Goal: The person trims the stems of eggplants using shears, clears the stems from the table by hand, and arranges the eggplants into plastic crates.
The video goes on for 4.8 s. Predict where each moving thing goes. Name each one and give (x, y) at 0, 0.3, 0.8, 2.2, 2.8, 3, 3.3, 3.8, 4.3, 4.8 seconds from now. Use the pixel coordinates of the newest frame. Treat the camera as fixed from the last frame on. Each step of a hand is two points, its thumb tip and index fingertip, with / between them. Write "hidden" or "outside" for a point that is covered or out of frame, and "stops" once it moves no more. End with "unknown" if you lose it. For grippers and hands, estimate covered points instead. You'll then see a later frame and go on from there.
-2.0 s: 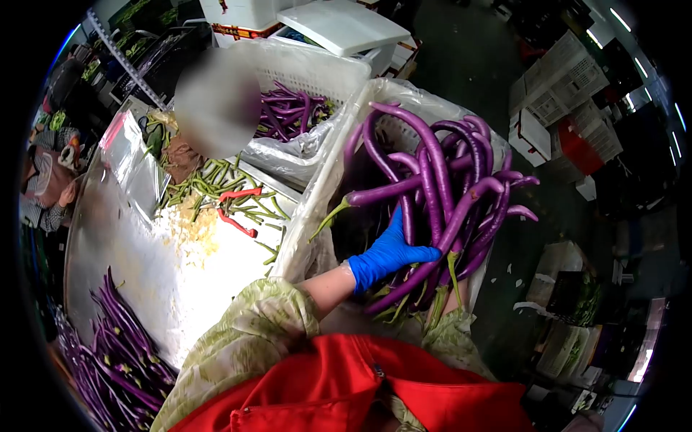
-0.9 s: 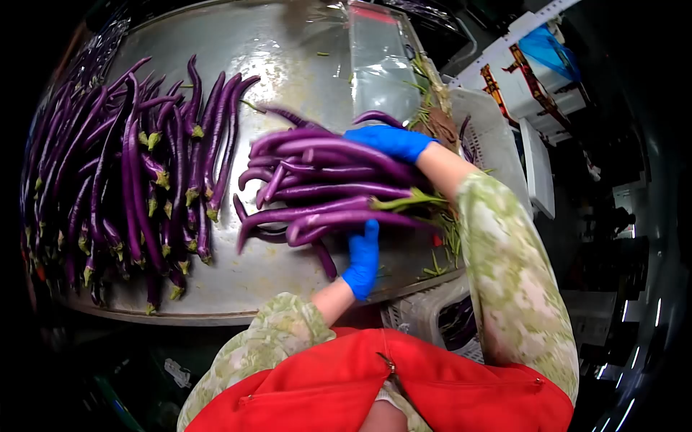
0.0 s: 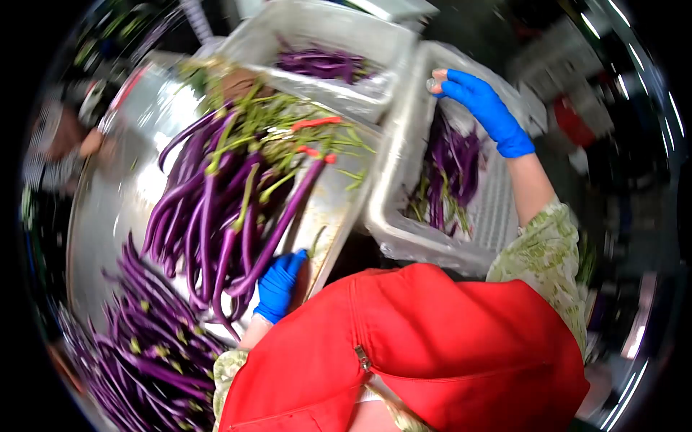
bunch of purple eggplants: (446, 167) (446, 167) (446, 167) (430, 138) (428, 144) (423, 149) (425, 148) (433, 151) (438, 145) (452, 149)
left hand: (300, 263)/(299, 250) (301, 229)/(287, 209) (458, 152)/(454, 142) (429, 146)/(411, 155) (429, 141)/(412, 148) (418, 148)/(398, 148) (421, 149)/(393, 147) (430, 140)/(423, 154) (436, 135)/(432, 153) (461, 139)/(458, 148)
right hand: (446, 88)/(434, 75) (478, 148)/(475, 154) (393, 171)/(392, 156) (443, 157)/(422, 164) (450, 157)/(432, 156) (449, 158)/(435, 157) (451, 155)/(442, 154) (452, 157)/(445, 152) (464, 140)/(444, 142) (475, 166)/(478, 147)

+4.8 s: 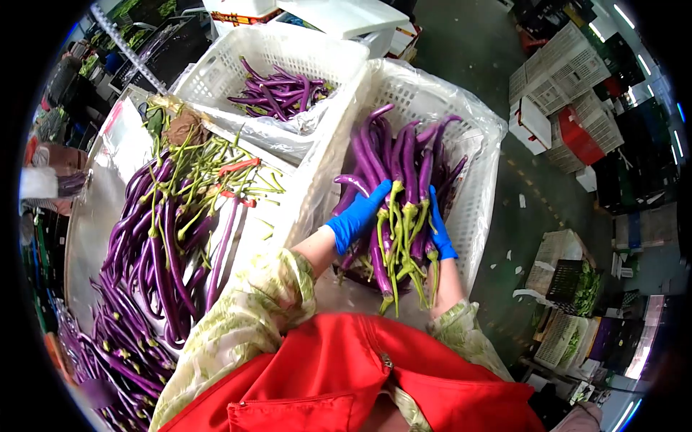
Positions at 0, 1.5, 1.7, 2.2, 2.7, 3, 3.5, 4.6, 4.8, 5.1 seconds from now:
bunch of purple eggplants: (395, 189) (165, 245) (162, 254) (183, 210) stops
bunch of purple eggplants: (449, 184) (449, 184) (449, 184) (449, 184) (449, 184) (449, 184) (413, 202) (406, 200) stops
left hand: (387, 183)/(394, 190) (196, 251)/(214, 236) (197, 251)/(211, 234) (195, 328)/(177, 296) (203, 300)/(191, 269) (206, 323)/(200, 297) (382, 210)/(377, 206) (368, 197)/(358, 187) (374, 199)/(363, 201) (379, 194)/(371, 202)
right hand: (417, 211)/(425, 187) (164, 219)/(145, 210) (157, 226)/(137, 211) (222, 171)/(230, 150) (382, 227)/(383, 212) (430, 223)/(440, 215) (420, 217)/(430, 226) (418, 202)/(423, 219) (427, 203)/(432, 223) (423, 207)/(428, 225)

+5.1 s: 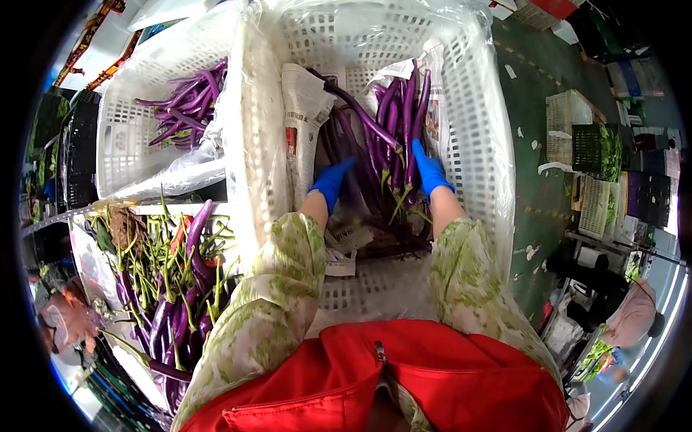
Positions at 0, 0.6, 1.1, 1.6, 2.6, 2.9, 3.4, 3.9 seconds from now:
bunch of purple eggplants: (387, 135) (378, 138) (376, 128) (393, 130) (146, 431) (150, 358) (159, 360) hidden
left hand: (353, 155)/(349, 163) (350, 148)/(365, 158) (381, 148)/(362, 140) (418, 183)/(383, 149) (152, 431)/(146, 413) (139, 396)/(131, 382) (129, 363)/(116, 354) (355, 303)/(367, 277)
right hand: (413, 142)/(428, 155) (404, 152)/(389, 160) (404, 148)/(389, 148) (422, 186)/(412, 164) outside/(135, 424) (142, 341)/(135, 344) (85, 343)/(66, 318) (364, 185)/(372, 167)

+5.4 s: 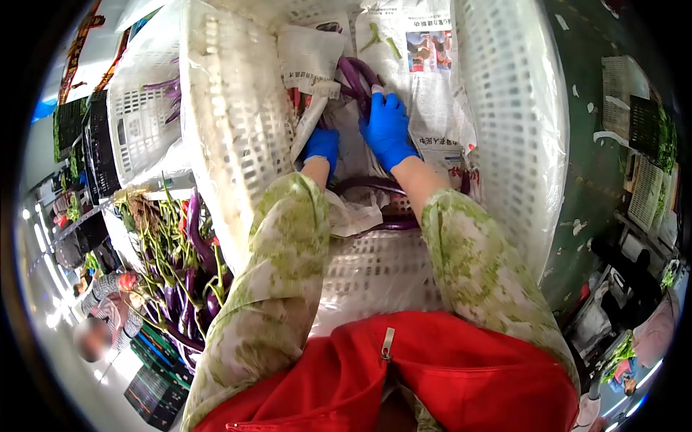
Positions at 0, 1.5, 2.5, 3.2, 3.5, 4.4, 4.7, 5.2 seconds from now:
handful of dark purple eggplants: (322, 121) (124, 372) (189, 361) hidden hidden hidden hidden hidden
pair of purple eggplants: (378, 200) hidden hidden (383, 226) (385, 230) (300, 418) outside (183, 417)
long curved purple eggplant: hidden hidden hidden (391, 223) (395, 225) (340, 346) (194, 417) (152, 407)
left hand: (335, 123)/(320, 115) (140, 417)/(120, 388) (169, 352)/(177, 331) (184, 349)/(189, 336) (181, 354)/(185, 337) (184, 371)/(187, 357) (205, 403)/(203, 390) (161, 418)/(156, 404)

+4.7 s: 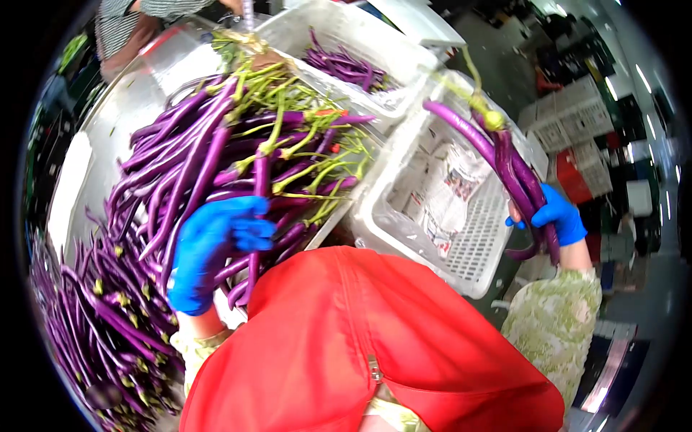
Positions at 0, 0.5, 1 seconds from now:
pair of purple eggplants: (521, 184) (289, 157) (380, 89)
long curved purple eggplant: (495, 160) (178, 83) hidden
left hand: (238, 210)/(254, 197) (231, 97)/(247, 92) unknown
right hand: (534, 223)/(510, 199) (288, 201)/(275, 155) (394, 39)/(376, 19)

